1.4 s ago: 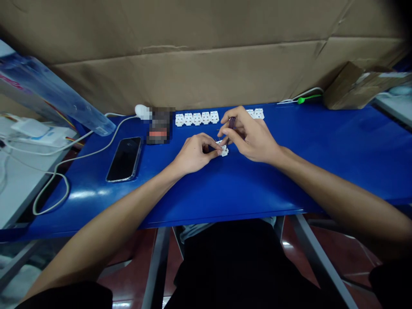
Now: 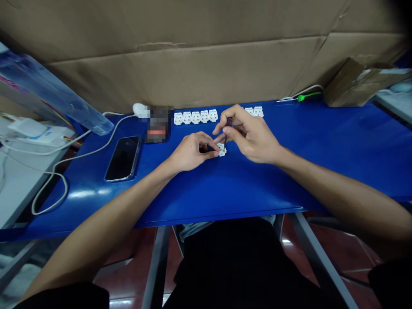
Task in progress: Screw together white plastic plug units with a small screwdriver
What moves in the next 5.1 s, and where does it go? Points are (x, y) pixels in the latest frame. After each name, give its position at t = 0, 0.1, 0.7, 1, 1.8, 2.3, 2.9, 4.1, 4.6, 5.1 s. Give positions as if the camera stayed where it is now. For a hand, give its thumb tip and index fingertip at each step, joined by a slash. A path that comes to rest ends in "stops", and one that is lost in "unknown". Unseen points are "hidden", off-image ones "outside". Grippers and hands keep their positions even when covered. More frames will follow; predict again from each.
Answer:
small screwdriver with dark handle: (228, 128) (228, 128) (230, 128) (231, 127) (232, 118) (231, 120) (231, 120) (232, 125) (233, 132) (234, 130)
left hand: (220, 154)/(220, 152) (220, 154)/(220, 152) (220, 154)/(221, 152) (220, 154)/(222, 152) (215, 153)/(221, 142) (214, 153)/(212, 146) (213, 143)/(212, 143) (212, 138)/(214, 139) (212, 143)/(217, 145) (218, 152)/(219, 142)
right hand: (224, 129)/(220, 128) (223, 130)/(219, 128) (222, 130)/(218, 118) (223, 127)/(220, 115) (231, 116)/(228, 115) (228, 119)/(226, 119) (229, 120)/(226, 118) (233, 122)/(228, 123) (229, 135)/(215, 123) (229, 134)/(218, 119)

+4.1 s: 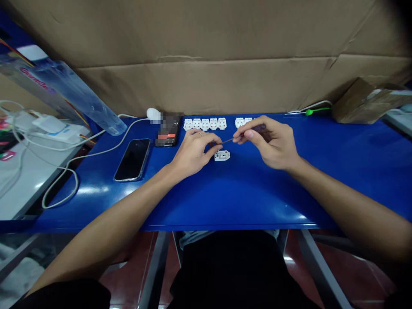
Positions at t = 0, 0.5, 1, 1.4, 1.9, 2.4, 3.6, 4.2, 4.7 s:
small screwdriver with dark handle: (243, 135) (244, 142) (244, 140) (246, 138) (244, 141) (242, 142) (237, 140) stops
left hand: (221, 145)/(222, 146) (220, 150)/(224, 152) (226, 159)/(227, 149) (228, 163)/(230, 157) (230, 165)/(232, 161) stops
right hand: (244, 132)/(238, 133) (240, 145)/(227, 132) (240, 143)/(229, 128) (241, 136)/(236, 129) (236, 143)/(232, 136) (234, 146)/(232, 129) (237, 145)/(226, 123) stops

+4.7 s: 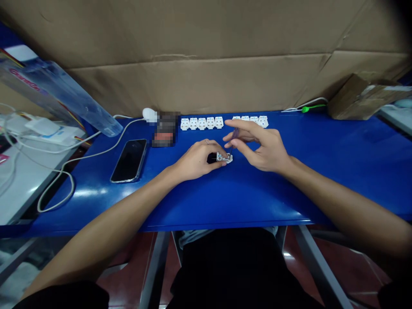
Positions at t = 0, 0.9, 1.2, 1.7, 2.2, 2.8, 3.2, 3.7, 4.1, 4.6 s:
right hand: (234, 144)/(224, 123) (232, 145)/(226, 126) (232, 145)/(227, 126) (229, 145)/(229, 129) (231, 143)/(227, 129) (231, 141)/(229, 129) (235, 144)/(223, 129) (230, 144)/(228, 133) (236, 141)/(221, 134) (233, 145)/(230, 138)

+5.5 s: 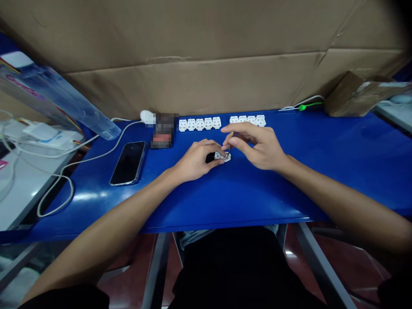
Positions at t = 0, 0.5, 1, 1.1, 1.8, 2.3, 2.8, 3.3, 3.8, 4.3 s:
small screwdriver with dark handle: (232, 141) (232, 140) (233, 137) (233, 137) hidden hidden hidden (257, 96) (250, 97) hidden
white plastic plug unit: (223, 156) (222, 156) (221, 156) (221, 156) (223, 155) (221, 151) (222, 143) (226, 120) stops
left hand: (224, 161)/(227, 158) (223, 160)/(225, 158) (222, 158)/(224, 156) (222, 158)/(224, 155) (207, 151)/(219, 133) (203, 147)/(213, 141) (204, 148)/(213, 145) (204, 147)/(214, 146) (206, 149)/(216, 148) (207, 150)/(217, 149)
right hand: (232, 143)/(221, 132) (229, 139)/(225, 138) (228, 135)/(225, 134) (228, 134)/(225, 134) (238, 149)/(223, 141) (233, 153)/(221, 147) (221, 149)/(225, 137) (223, 131)/(223, 121) (224, 128)/(224, 121) (233, 129)/(229, 117)

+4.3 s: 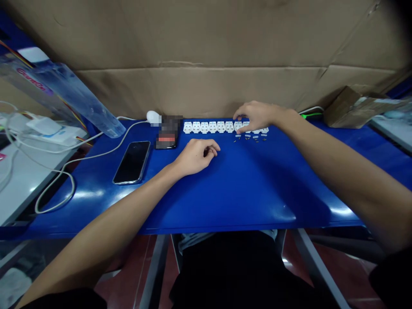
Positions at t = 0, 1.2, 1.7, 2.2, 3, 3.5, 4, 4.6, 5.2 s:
small screwdriver with dark handle: hidden (260, 122) hidden hidden (259, 125) (258, 124) (256, 127) (251, 135) (252, 134)
white plastic plug unit: (238, 126) (230, 160) (229, 161) (228, 161) (224, 156) stops
tiny screw: hidden (235, 141) (235, 141) (235, 141) (235, 141) (235, 141) (235, 141) (227, 148) (227, 147)
left hand: (211, 153)/(221, 152) (224, 164)/(234, 159) (224, 164)/(234, 159) (224, 164)/(233, 158) (223, 158)/(228, 154) (222, 159)/(227, 154) (222, 156)/(226, 149) (230, 153)/(227, 152) (227, 150)/(228, 151)
right hand: (237, 134)/(233, 122) (248, 126)/(243, 127) (240, 133)/(237, 137) (241, 134)/(241, 137) (255, 132)/(253, 132) (254, 127)/(253, 129) (255, 125)/(253, 125) (251, 134)/(246, 132) (252, 135)/(247, 133)

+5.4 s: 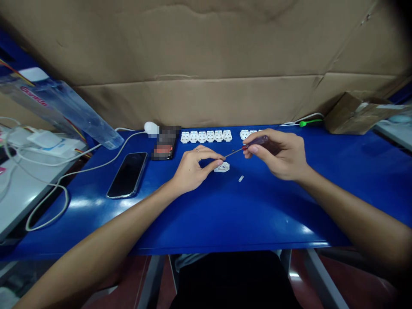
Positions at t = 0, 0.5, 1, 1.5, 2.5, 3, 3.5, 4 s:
small screwdriver with dark handle: (247, 146) (252, 142) (252, 143) (254, 138) stops
small metal plate: (241, 179) (241, 179) (241, 179) (240, 183) (239, 191) (235, 184) (231, 177) (226, 170)
left hand: (223, 160)/(226, 161) (221, 170)/(225, 160) (225, 170)/(229, 163) (236, 186)/(242, 177) (233, 187)/(236, 190) (240, 196)/(246, 196) (232, 190)/(230, 191) (227, 168)/(230, 170)
right hand: (246, 148)/(242, 146) (251, 141)/(248, 139) (252, 139)/(248, 137) (256, 137)/(253, 133) stops

